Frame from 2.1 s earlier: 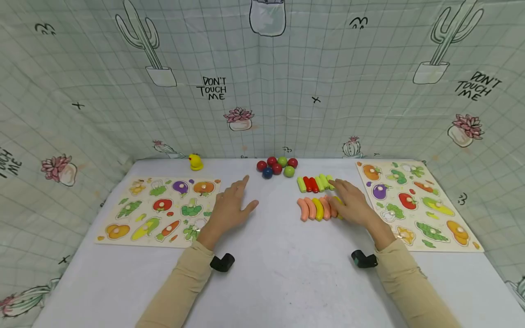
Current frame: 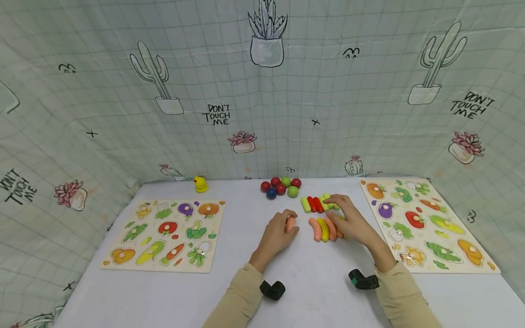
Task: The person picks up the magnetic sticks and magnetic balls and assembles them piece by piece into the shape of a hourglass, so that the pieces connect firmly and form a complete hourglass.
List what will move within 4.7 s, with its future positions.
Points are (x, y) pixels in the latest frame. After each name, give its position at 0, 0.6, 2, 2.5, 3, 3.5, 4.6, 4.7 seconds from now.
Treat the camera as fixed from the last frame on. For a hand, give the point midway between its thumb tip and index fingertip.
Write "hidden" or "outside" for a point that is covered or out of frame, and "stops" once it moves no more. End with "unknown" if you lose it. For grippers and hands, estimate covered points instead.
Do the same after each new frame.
pink curved magnetic stick: (290, 223) (275, 224) (258, 229) stops
left hand: (299, 221) (282, 222) (266, 223) stops
right hand: (326, 207) (320, 203) (300, 188) (296, 187) (292, 190) stops

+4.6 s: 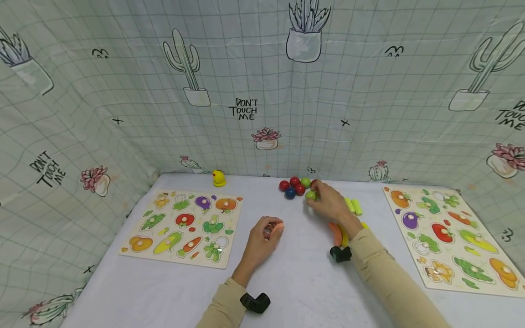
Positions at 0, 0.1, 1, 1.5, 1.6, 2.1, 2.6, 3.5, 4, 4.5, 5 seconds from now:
pink curved magnetic stick: (277, 230) (278, 230) (278, 240) (279, 240) (279, 241) (280, 244) (280, 253) stops
green magnetic ball: (311, 196) (310, 197) (301, 206) (291, 214) (291, 216) (287, 222) (284, 230) stops
right hand: (310, 194) (310, 195) (303, 202) (295, 212) (294, 213) (290, 220) (287, 226) (323, 216) (333, 221) (332, 224) (329, 226)

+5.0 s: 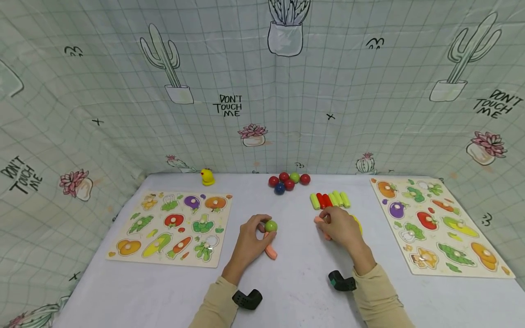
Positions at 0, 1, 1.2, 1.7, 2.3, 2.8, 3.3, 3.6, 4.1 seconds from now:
pink curved magnetic stick: (268, 248) (269, 248) (269, 248) (270, 249) (269, 249) (272, 251) (277, 254) (278, 255) (274, 260)
green magnetic ball: (271, 226) (272, 226) (271, 227) (271, 228) (271, 227) (272, 229) (272, 233) (271, 234) (266, 237)
pink curved magnetic stick: (323, 226) (315, 224) (313, 223) (307, 225) (300, 224) (294, 226) (289, 229) (285, 231) (280, 233)
right hand: (319, 220) (311, 219) (308, 219) (303, 221) (295, 221) (290, 223) (285, 226) stops

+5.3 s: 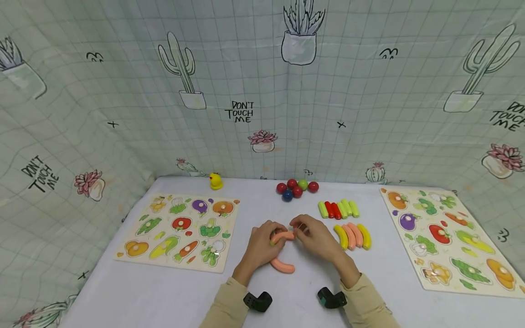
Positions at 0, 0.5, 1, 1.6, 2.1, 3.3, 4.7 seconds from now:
dark blue magnetic ball: (287, 196) (287, 196) (287, 196) (285, 196) (286, 197) (296, 213) (300, 232)
right hand: (293, 227) (296, 210) (290, 197) (286, 196) (287, 196) (295, 211) (300, 231)

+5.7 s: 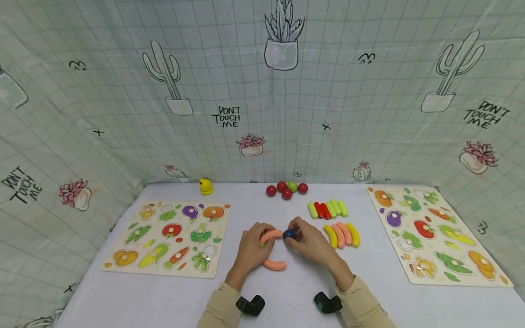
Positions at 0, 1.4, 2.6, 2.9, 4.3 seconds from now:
pink curved magnetic stick: (273, 265) (282, 270) stops
green magnetic ball: (262, 244) (264, 261) stops
right hand: (289, 235) (287, 235) (295, 232) (307, 228) (323, 232)

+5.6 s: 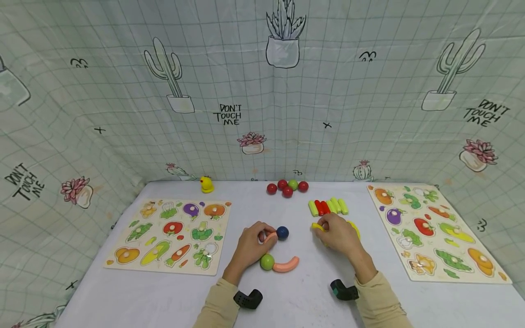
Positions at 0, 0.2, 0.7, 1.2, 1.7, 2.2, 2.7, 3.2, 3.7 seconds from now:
yellow curved magnetic stick: (320, 229) (318, 230) (314, 231) (309, 234) (306, 236) (304, 235) (302, 237) stops
right hand: (318, 228) (315, 228) (311, 229) (306, 231) (302, 234) (302, 233) (298, 235) stops

